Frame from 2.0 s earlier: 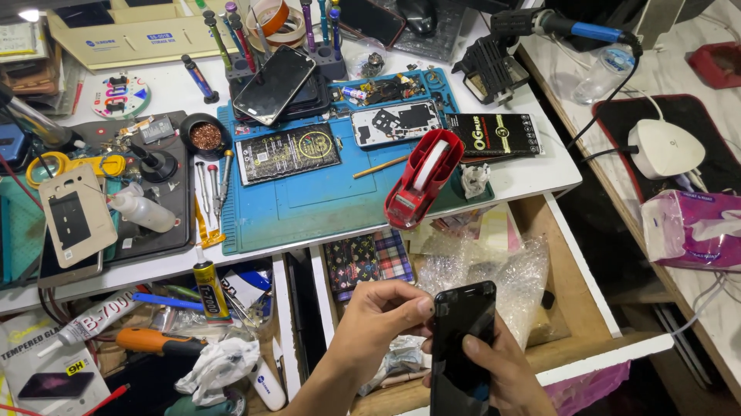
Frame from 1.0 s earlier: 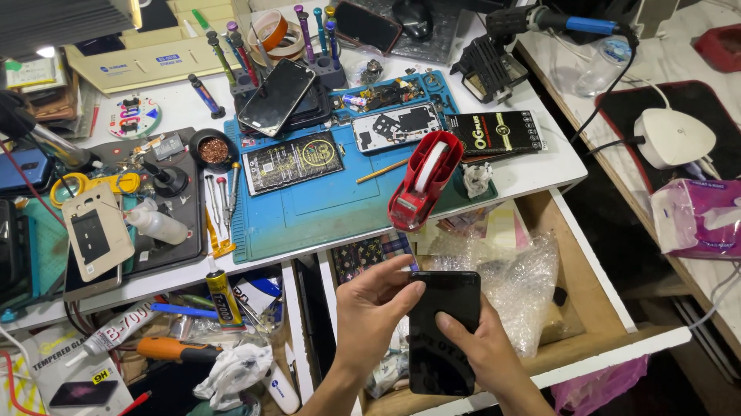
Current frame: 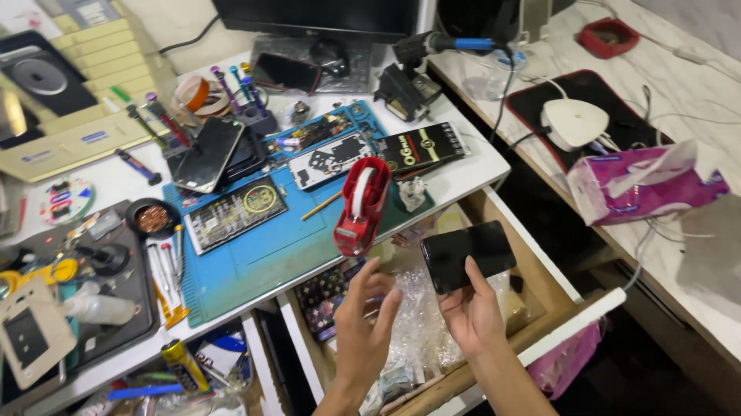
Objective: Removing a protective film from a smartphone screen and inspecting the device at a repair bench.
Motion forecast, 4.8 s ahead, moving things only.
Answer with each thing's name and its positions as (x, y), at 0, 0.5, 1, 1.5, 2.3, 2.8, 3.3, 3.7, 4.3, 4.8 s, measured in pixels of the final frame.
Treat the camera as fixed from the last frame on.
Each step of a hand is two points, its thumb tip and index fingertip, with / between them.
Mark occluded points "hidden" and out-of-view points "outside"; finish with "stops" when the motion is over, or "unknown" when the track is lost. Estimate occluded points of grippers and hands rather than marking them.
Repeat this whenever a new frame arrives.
black smartphone: (468, 255) (486, 262) (487, 263) (494, 265) (480, 264) (472, 261) (459, 261) (514, 265) (473, 251) (466, 247)
left hand: (399, 292)/(380, 260) (422, 320)/(459, 293) (395, 271)/(400, 253) (353, 229)/(359, 217) (419, 312)/(466, 283) unknown
right hand: (468, 260)/(459, 250) (485, 263)/(466, 267) (485, 262)/(474, 255) (492, 263)/(481, 255) (478, 265)/(462, 263) (472, 261)/(462, 250) (459, 263)/(450, 256) (511, 269)/(505, 257) (470, 259)/(463, 245) (464, 257)/(459, 241)

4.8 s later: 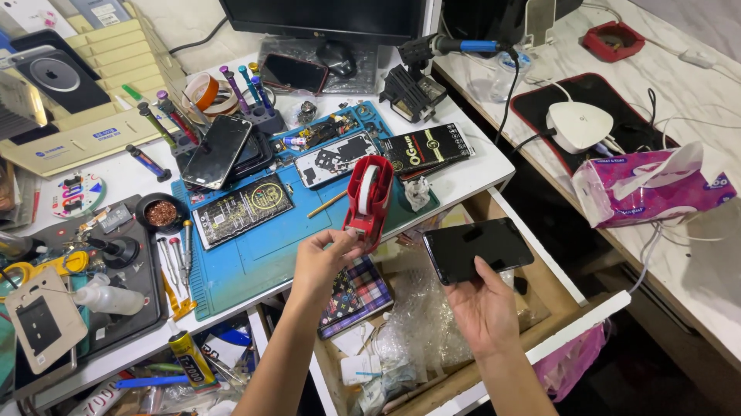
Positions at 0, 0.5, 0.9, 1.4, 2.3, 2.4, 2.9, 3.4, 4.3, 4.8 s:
black smartphone: (478, 250) (473, 248) (471, 248) (454, 251) (446, 308) (449, 311) (485, 293) (467, 286) (469, 276) (468, 278)
left hand: (354, 229)/(351, 244) (356, 234)/(356, 246) (356, 235)/(358, 245) (355, 234)/(359, 245) (404, 278)/(401, 285) (407, 279)/(404, 284) (385, 272)/(417, 259) (378, 266)/(385, 266) (392, 326)/(394, 333) (402, 330)/(392, 336)
right hand: (476, 259)/(470, 243) (472, 258)/(467, 240) (469, 260)/(462, 240) (461, 266)/(452, 243) (455, 331)/(432, 298) (456, 334)/(433, 297) (489, 315)/(476, 268) (480, 309)/(462, 260) (463, 305)/(452, 252) (462, 308)/(449, 257)

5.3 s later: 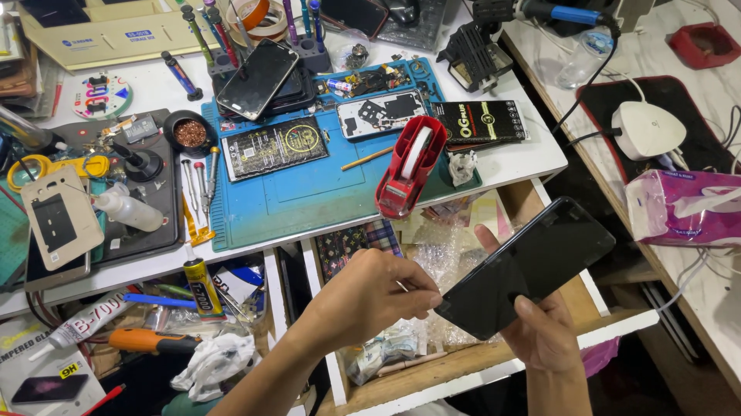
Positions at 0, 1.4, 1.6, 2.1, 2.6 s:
black smartphone: (524, 268) (483, 258) (467, 264) (468, 253) (403, 306)
left hand: (438, 298)/(434, 308) (414, 288)/(411, 253) (408, 294)/(407, 241) (426, 278)/(423, 265) (376, 264)/(389, 238)
right hand: (517, 299)/(512, 239) (472, 285)/(468, 237) (460, 286)/(456, 242) (463, 276)/(463, 249) (439, 311)/(374, 307)

